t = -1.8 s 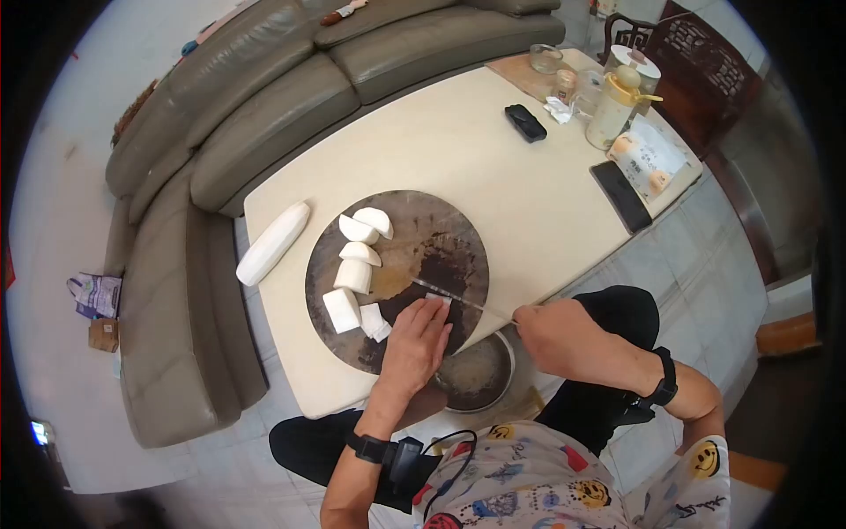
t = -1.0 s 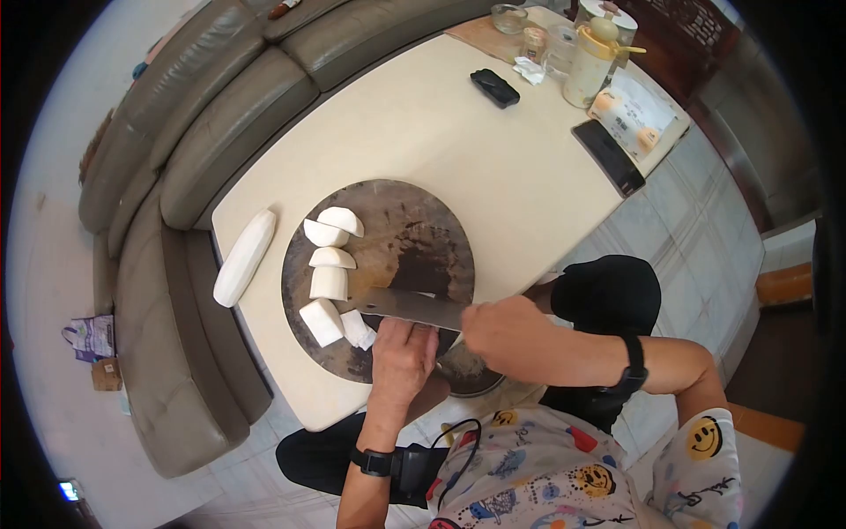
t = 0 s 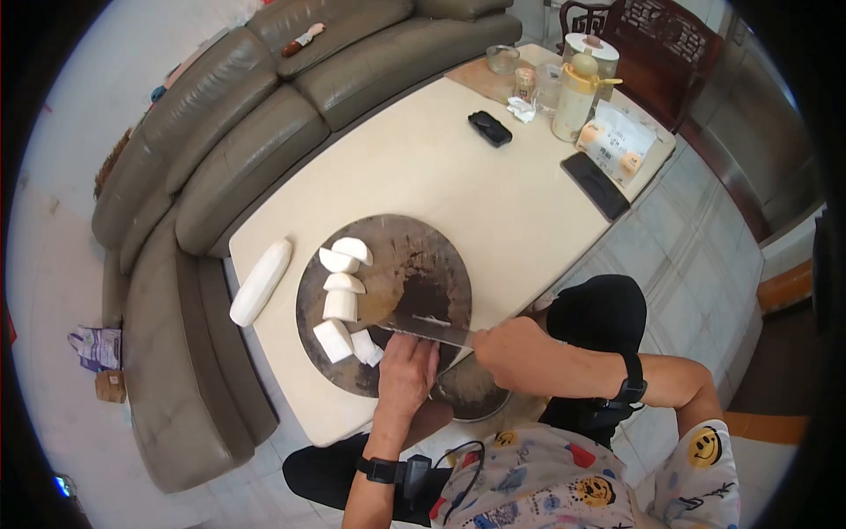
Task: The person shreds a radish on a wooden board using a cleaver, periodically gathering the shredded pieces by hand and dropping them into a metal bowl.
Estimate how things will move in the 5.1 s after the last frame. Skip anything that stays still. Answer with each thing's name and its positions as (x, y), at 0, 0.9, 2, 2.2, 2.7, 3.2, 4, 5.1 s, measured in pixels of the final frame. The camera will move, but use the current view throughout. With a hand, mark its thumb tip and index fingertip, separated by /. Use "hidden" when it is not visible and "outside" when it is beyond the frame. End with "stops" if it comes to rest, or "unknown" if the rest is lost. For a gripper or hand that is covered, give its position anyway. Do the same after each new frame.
steel cleaver with black handle: (436, 331) (410, 327) (421, 331) (422, 324) (415, 320) (431, 325) (421, 338) (422, 334)
right hand: (495, 364)/(494, 358) (459, 365)/(458, 358) (476, 367)/(472, 357) (471, 361)/(467, 351) (466, 356)/(462, 347) (479, 362)/(476, 354) (477, 371)/(475, 363) (479, 366)/(479, 360)

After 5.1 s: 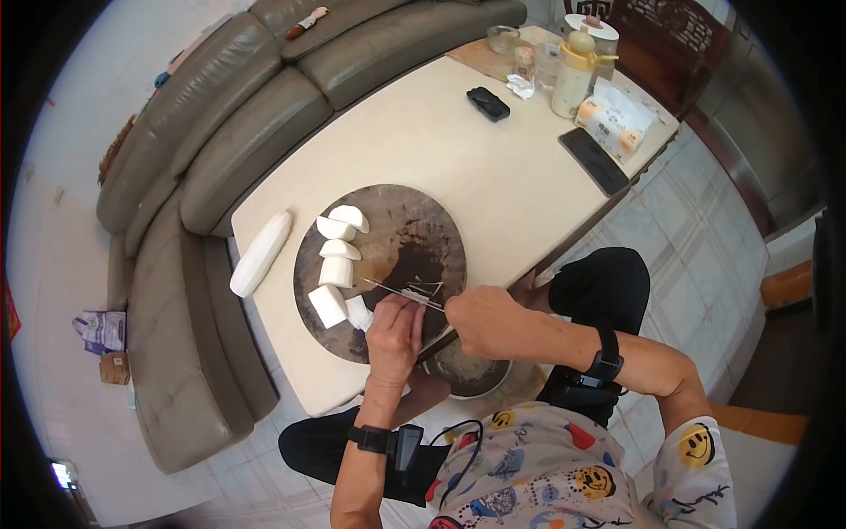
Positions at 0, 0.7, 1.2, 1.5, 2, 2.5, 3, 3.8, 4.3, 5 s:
right hand: (469, 332)/(469, 326) (469, 330)/(466, 323) (457, 330)/(453, 320) (455, 334)/(451, 327) (463, 333)/(461, 325) stops

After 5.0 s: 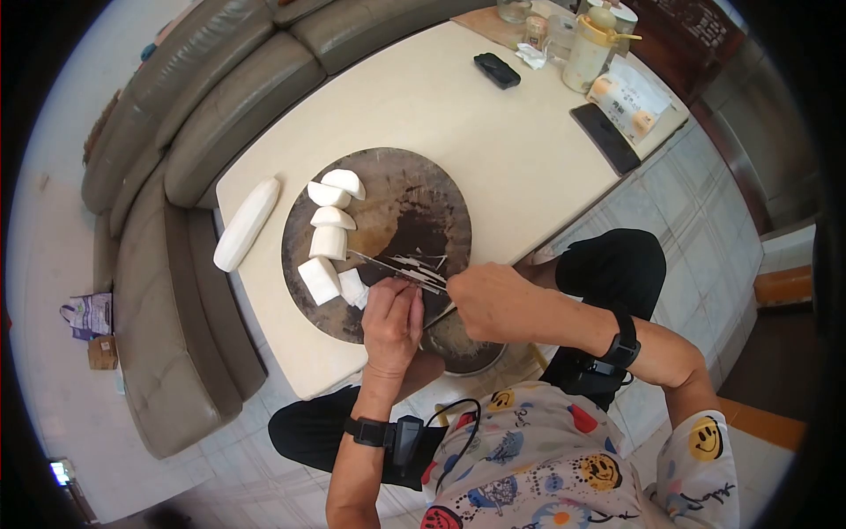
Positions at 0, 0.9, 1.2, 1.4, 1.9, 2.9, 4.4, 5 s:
steel cleaver with black handle: (410, 274) (412, 290) (393, 280) (407, 286) (396, 280) (401, 296) (415, 245) (421, 274)
right hand: (468, 311)/(470, 306) (471, 327)/(471, 317) (451, 319)/(450, 309) (466, 323)/(467, 314) (456, 319)/(454, 313) (455, 331)/(455, 324) (463, 275)/(472, 276) (483, 306)/(483, 300)

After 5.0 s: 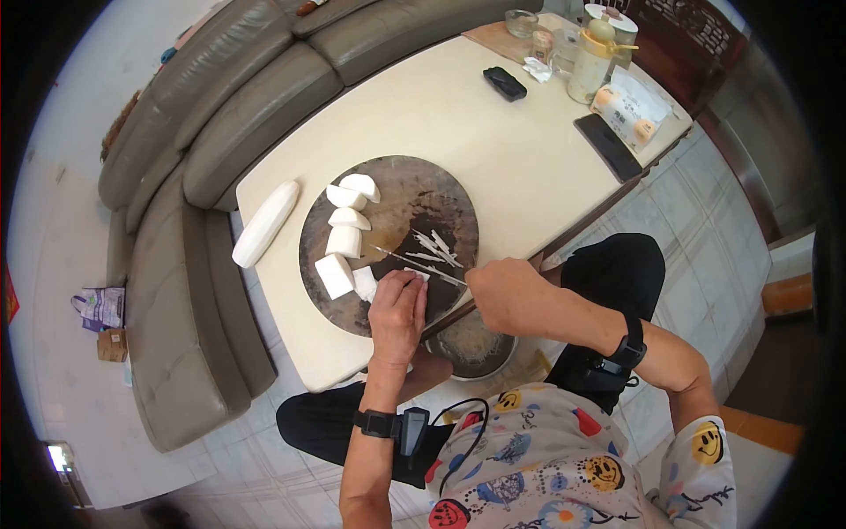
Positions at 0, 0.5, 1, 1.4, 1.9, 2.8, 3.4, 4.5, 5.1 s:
steel cleaver with black handle: (430, 270) (414, 274) (416, 278) (419, 280) (415, 275) (415, 282) (424, 283) (428, 278) (418, 259)
thin white radish slices: (418, 275) hidden hidden hidden (412, 276) hidden hidden hidden (408, 305)
right hand: (487, 301)/(487, 295) (473, 309)/(471, 301) (472, 317)/(472, 308) (478, 314)/(477, 305) (470, 309)/(469, 301) (473, 313)/(469, 305) (485, 315)/(482, 308) (490, 307)/(491, 302) (466, 299)/(469, 293)

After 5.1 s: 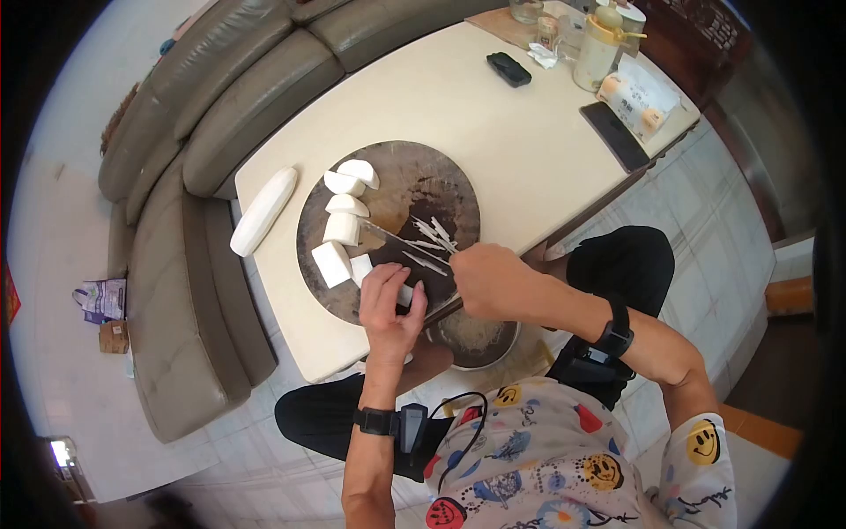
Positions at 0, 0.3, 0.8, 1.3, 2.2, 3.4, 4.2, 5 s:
steel cleaver with black handle: (416, 247) (416, 265) (422, 268) (413, 267) (407, 265) (415, 276) (410, 269) (415, 283)
thin white radish slices: (406, 295) (400, 292) (414, 276) stops
left hand: (417, 286)/(409, 274) (405, 308)/(392, 290) (423, 290)/(413, 275) (421, 289)/(414, 275) (422, 288)/(412, 278) (421, 289)/(413, 280) (415, 293)/(412, 283) (414, 295)/(412, 287)
right hand: (465, 289)/(469, 283) (468, 292)/(478, 292) (478, 300)/(482, 296) (473, 303)/(473, 296) (460, 304)/(456, 293) (472, 307)/(472, 300) (468, 306)/(466, 298) (479, 318)/(479, 313)

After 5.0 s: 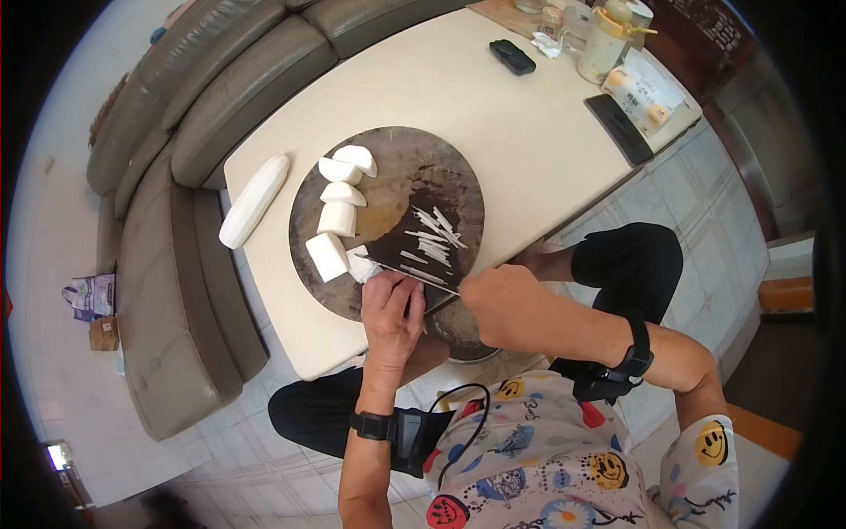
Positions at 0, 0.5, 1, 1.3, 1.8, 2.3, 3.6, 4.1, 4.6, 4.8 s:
steel cleaver with black handle: (418, 278) (432, 277) (438, 242) (421, 222) (452, 187) (473, 182) (437, 298) (419, 284) (425, 287) (419, 281)
left hand: (416, 290)/(413, 282) (414, 290)/(413, 282) (406, 286)/(395, 267) (413, 247)/(393, 209) (404, 248)/(399, 229) (405, 235)/(402, 218) (416, 303)/(413, 291) stops
right hand: (485, 316)/(485, 310) (506, 313)/(502, 307) (478, 285)/(493, 298) (470, 259)/(478, 274) (491, 235)/(498, 253) (502, 223)/(503, 237) (509, 336)/(503, 316) (487, 329)/(483, 312) (495, 336)/(491, 319) (482, 323)/(483, 319)

